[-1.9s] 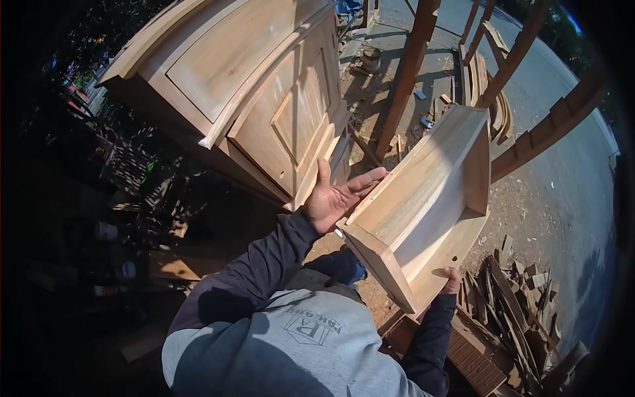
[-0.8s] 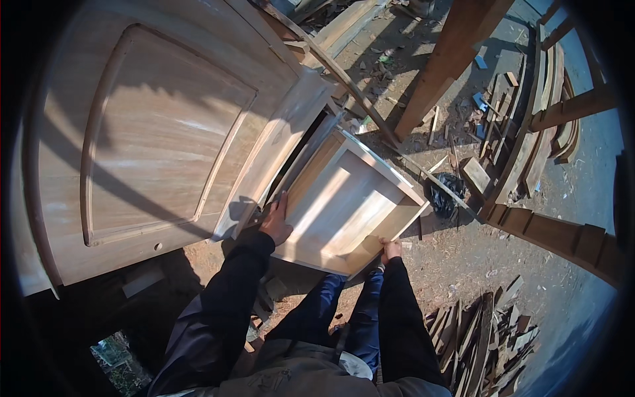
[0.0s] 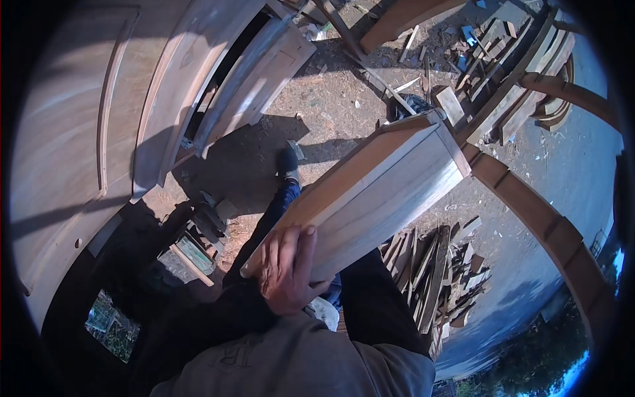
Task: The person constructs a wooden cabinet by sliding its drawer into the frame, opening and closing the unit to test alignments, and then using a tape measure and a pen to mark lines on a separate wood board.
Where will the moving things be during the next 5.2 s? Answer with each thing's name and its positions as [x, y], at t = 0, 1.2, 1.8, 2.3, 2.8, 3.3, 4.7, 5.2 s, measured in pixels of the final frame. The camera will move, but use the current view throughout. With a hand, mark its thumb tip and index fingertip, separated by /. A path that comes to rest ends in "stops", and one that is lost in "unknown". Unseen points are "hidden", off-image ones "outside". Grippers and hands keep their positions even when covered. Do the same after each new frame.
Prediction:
wooden drawer with a keyhole: [362, 194] [300, 154] [281, 117] [282, 115] [277, 116] [279, 117] [280, 123] [277, 107]
left hand: [325, 272]/[311, 228] [227, 180]/[222, 141] [218, 194]/[196, 186] [223, 168]/[214, 164] [214, 170]/[203, 162] [213, 175]/[203, 166] [205, 175]/[202, 169] [214, 169]/[203, 162]
right hand: [360, 192]/[367, 181] [348, 192]/[351, 181] [330, 161]/[337, 150] [328, 156]/[335, 145] [324, 162]/[331, 146] [326, 165]/[333, 149] [329, 182]/[349, 156] [325, 154]/[326, 140]

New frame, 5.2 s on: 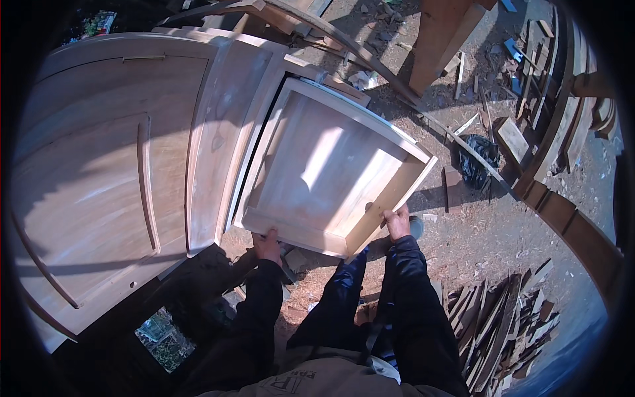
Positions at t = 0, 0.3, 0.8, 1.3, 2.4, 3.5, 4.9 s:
wooden drawer with a keyhole: [332, 169] [332, 169] [332, 174] [330, 185] [321, 180] [344, 148] [288, 162]
left hand: [274, 230]/[264, 221] [271, 229]/[261, 220] [270, 230]/[261, 222] [254, 228]/[253, 223] [320, 255]/[335, 236] [332, 234]/[336, 220] [323, 268]/[328, 264]
right hand: [384, 215]/[386, 200] [384, 218]/[387, 203] [389, 228]/[396, 204] [365, 233]/[401, 196] [423, 188]/[445, 150] [463, 121]/[459, 113] [340, 207]/[344, 171]

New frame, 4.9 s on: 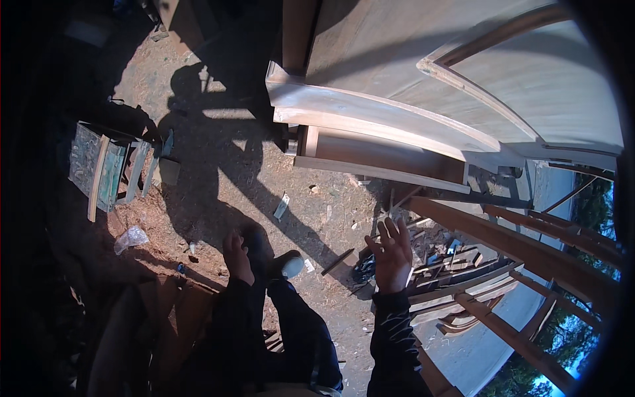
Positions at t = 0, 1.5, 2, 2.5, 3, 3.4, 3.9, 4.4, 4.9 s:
wooden drawer with a keyhole: [382, 161] [374, 172] [361, 136] [361, 136] [385, 133] [382, 161] stops
paneled wooden cabinet door: [536, 84] [536, 84] [536, 84] [536, 84] [536, 84] [536, 84] [536, 84] [536, 84] [557, 115]
left hand: [235, 234]/[234, 231] [225, 312]/[221, 308] [218, 315]/[217, 308] [340, 211]/[335, 205] [388, 131]/[393, 122] [372, 194]/[370, 194] unknown
right hand: [394, 242]/[402, 220] [361, 235]/[372, 209] [319, 232]/[336, 201] [342, 336]/[346, 327] [336, 332]/[339, 320] [383, 280]/[385, 261] unknown

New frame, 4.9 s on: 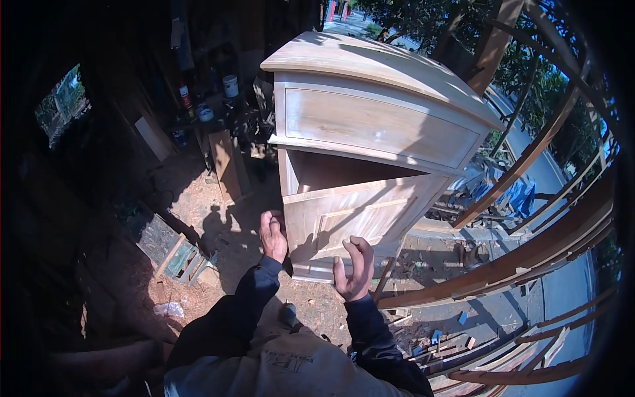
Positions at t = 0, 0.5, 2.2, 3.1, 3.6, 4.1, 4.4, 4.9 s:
plain-front wooden drawer: [379, 129] [380, 128] [379, 140] [377, 140] [379, 154] [380, 163] [385, 164] [391, 180]
paneled wooden cabinet door: [352, 218] [396, 237] [357, 199] [353, 208] stops
left hand: [274, 221]/[279, 215] [335, 138]/[354, 128] [288, 168]/[274, 163] [297, 142]/[273, 116] [276, 139]/[269, 124] [260, 126]/[272, 129] [271, 127]/[284, 124] [262, 154]/[283, 143]
right hand: [340, 260]/[348, 243] [322, 307]/[318, 292] [310, 210]/[310, 195] [445, 184]/[469, 177] [476, 183]/[478, 172] [491, 184]/[478, 178] [491, 179]/[478, 175] [511, 206]/[496, 201]

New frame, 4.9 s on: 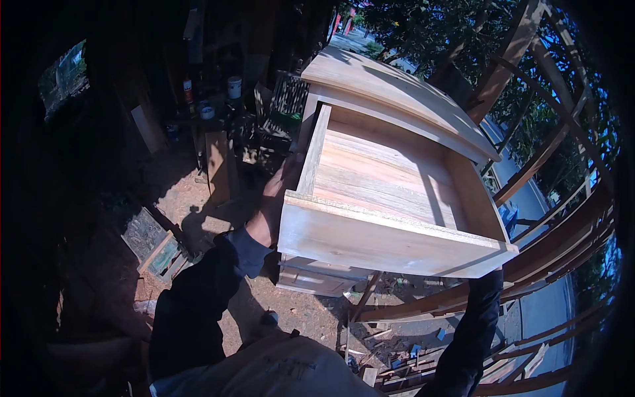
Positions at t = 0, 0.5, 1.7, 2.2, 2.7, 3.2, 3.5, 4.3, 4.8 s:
plain-front wooden drawer: [392, 198] [385, 214] [354, 263] [218, 280] [171, 282] [166, 280] [163, 250] [164, 198] [141, 212]
left hand: [294, 162]/[310, 154] [285, 209]/[287, 178] [267, 291]/[258, 257] [155, 315]/[155, 303] [149, 330]/[153, 329] [148, 321]/[152, 320] [150, 295]/[154, 299] [159, 241]/[162, 244] [155, 242]/[160, 247]
right hand: [497, 229]/[484, 223] [496, 261]/[481, 256] [436, 315]/[425, 301] [303, 298]/[297, 271] [188, 232]/[193, 239] [165, 220]/[169, 221] [163, 194]/[165, 190] [159, 154]/[160, 152] [113, 184]/[113, 186]

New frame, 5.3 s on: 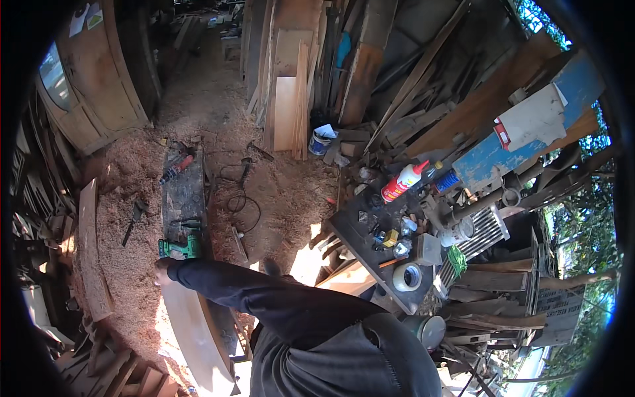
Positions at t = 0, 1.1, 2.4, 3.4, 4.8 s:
plain-front wooden drawer: [203, 332] [188, 330] stops
tape measure with green blade: hidden hidden hidden [241, 346] [204, 383]
left hand: [210, 358]/[211, 358] [174, 364]/[174, 362] [206, 262]/[198, 234] [248, 343]/[236, 338] [208, 390]/[208, 389]
right hand: [157, 287]/[161, 275] [196, 260]/[196, 254] [323, 199]/[324, 171] [249, 342]/[241, 346] [155, 264]/[152, 263]

